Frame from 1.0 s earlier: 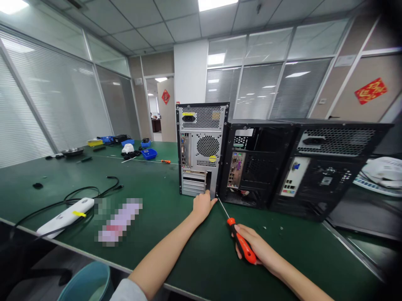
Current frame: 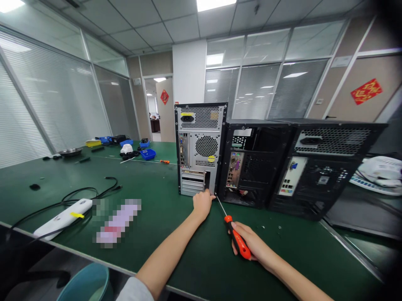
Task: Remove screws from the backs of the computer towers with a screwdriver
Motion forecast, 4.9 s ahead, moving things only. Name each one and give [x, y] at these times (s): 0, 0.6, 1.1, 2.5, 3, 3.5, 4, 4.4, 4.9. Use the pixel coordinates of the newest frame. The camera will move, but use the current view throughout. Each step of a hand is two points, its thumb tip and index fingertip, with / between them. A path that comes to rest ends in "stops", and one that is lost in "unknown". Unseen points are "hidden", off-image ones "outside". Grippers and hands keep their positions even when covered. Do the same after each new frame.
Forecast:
orange and black screwdriver: [233, 231] [226, 229] [219, 223] stops
right hand: [231, 220]/[229, 232] [224, 219]/[219, 227] [220, 216]/[213, 222] [222, 218]/[216, 230] [216, 230]/[217, 230] [216, 230]/[218, 232] [218, 229]/[219, 229] [217, 231]/[217, 228] [220, 225]/[217, 225]

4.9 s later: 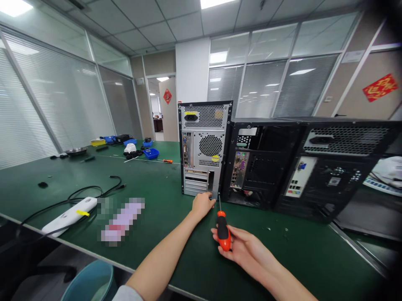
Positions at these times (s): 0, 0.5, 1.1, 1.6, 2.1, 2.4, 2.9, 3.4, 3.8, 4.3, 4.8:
right hand: [225, 226]/[222, 226] [221, 231]/[220, 227] [221, 234]/[225, 229] [222, 232]/[224, 228] [224, 233]/[225, 230] [225, 233]/[225, 229] [225, 235]/[222, 228] [229, 223]/[221, 223] [226, 229]/[220, 223] stops

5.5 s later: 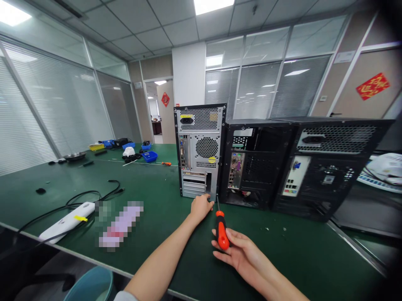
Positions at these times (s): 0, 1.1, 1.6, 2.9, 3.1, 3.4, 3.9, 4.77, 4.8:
right hand: [224, 231]/[224, 230] [227, 223]/[218, 222] [221, 232]/[218, 227] [219, 235]/[222, 230] [220, 235]/[221, 230] [222, 235]/[221, 229] [224, 235]/[223, 227] [218, 236]/[219, 229] [218, 237]/[219, 229]

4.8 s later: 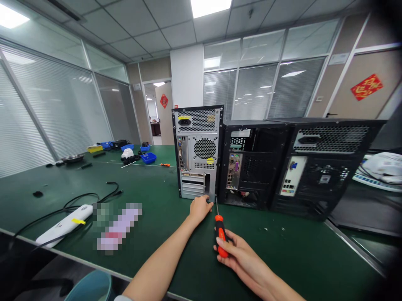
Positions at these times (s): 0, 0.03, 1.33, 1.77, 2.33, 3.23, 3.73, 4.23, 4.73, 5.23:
right hand: [216, 237]/[217, 230] [216, 237]/[217, 230] [219, 233]/[224, 231] [220, 233]/[223, 230] [222, 232]/[223, 230] [222, 234]/[220, 230] [224, 233]/[219, 228] [225, 235]/[219, 229] [224, 228]/[217, 228] [211, 241]/[217, 230]

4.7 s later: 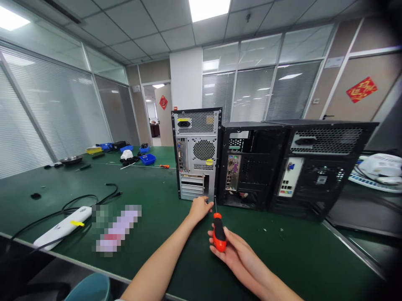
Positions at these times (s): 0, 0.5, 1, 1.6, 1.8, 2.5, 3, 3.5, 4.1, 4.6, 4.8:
right hand: [223, 229]/[217, 228] [211, 242]/[216, 231] [213, 238]/[224, 236] [215, 237]/[223, 235] [216, 236]/[222, 234] [219, 235]/[220, 232] [224, 237]/[221, 235] [222, 236]/[218, 232] [223, 237]/[221, 232] [225, 236]/[221, 225] [225, 239]/[222, 227]

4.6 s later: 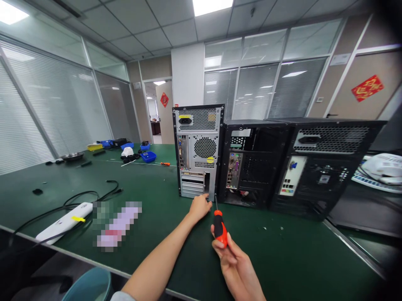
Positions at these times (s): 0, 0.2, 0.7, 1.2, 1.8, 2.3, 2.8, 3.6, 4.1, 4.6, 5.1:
right hand: [225, 234]/[221, 223] [226, 237]/[223, 224] [220, 233]/[217, 228] [212, 230]/[218, 225] [228, 236]/[229, 235] [228, 234]/[229, 234] [228, 223]/[228, 225] [221, 218]/[219, 221] [225, 222]/[221, 222] [222, 222]/[223, 223] [219, 225]/[220, 227]

